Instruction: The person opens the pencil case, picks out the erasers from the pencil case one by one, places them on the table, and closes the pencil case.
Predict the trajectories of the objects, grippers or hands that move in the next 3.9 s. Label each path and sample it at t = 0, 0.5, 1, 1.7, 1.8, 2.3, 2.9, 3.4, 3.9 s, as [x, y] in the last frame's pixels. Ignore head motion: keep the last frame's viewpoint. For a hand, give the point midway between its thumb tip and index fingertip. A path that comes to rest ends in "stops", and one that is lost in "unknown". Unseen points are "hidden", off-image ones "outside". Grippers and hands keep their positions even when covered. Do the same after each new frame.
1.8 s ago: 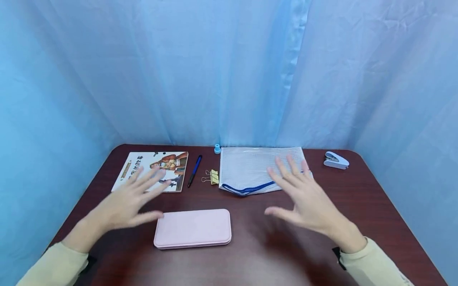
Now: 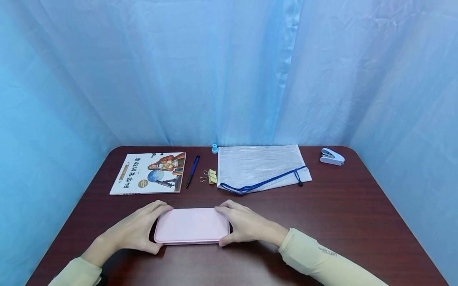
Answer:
pink pencil case: [192, 226] [192, 226] [192, 226] [192, 226] [192, 226] [191, 225] [192, 224] [193, 220] [194, 216]
left hand: [174, 226] [175, 225] [174, 226] [175, 227] [175, 227] [174, 226] [171, 219] [164, 208] [165, 209]
right hand: [221, 223] [221, 224] [221, 223] [222, 223] [222, 222] [222, 221] [223, 213] [227, 196] [229, 191]

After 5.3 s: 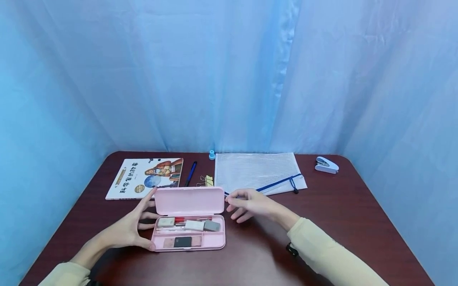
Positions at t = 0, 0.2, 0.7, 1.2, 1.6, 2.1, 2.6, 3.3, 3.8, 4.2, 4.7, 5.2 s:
gray eraser: [212, 226] [212, 226] [212, 226] [211, 226] [211, 226] [210, 226] [211, 226] [211, 227] [211, 227] [211, 226] [234, 215] [261, 213]
right hand: [231, 201] [229, 205] [221, 219] [219, 222] [218, 222] [218, 222] [218, 224] [219, 226] [219, 226] [220, 223] [241, 212] [267, 209]

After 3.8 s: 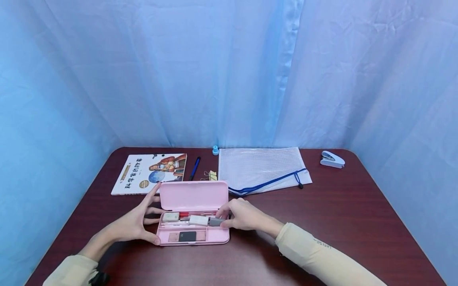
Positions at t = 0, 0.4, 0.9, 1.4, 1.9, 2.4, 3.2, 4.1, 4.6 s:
gray eraser: [215, 222] [215, 221] [238, 210] [265, 208] stops
right hand: [223, 221] [224, 218] [245, 207] [271, 204] [271, 206] [270, 206] [250, 194] [213, 213] [210, 218]

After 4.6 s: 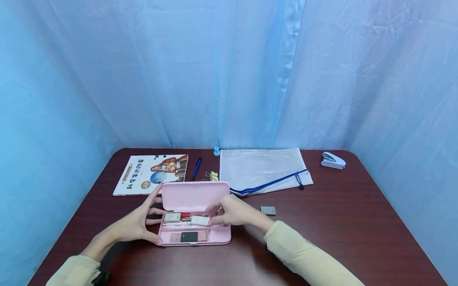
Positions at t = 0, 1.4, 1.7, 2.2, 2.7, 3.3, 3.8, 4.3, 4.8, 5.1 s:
white eraser: [200, 221] [200, 221] [200, 221] [200, 221] [200, 220] [201, 219] [214, 213] [252, 192] [283, 195] [290, 201]
right hand: [211, 218] [210, 222] [209, 223] [209, 223] [209, 222] [210, 220] [224, 213] [260, 193] [290, 196] [297, 200]

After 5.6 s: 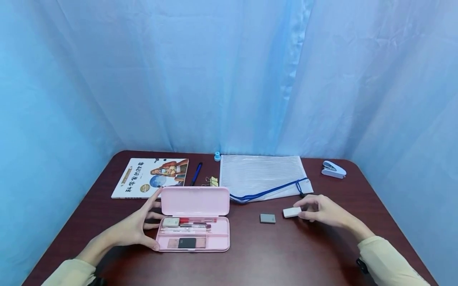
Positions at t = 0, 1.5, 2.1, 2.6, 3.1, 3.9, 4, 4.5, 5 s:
right hand: [300, 210] [299, 209] [297, 202] [267, 188] [215, 198] [180, 223] stops

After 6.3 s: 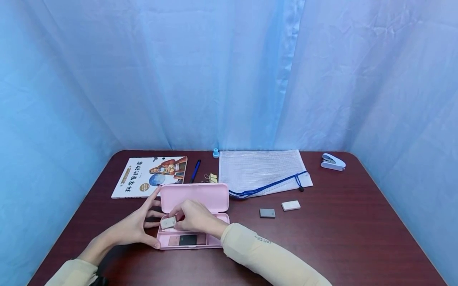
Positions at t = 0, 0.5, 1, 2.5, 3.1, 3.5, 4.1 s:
beige eraser: [168, 223] [167, 223] [171, 219] [292, 192] [310, 200] [310, 203] [316, 203]
right hand: [177, 221] [174, 221] [179, 215] [301, 190] [319, 196] [316, 198] [321, 198]

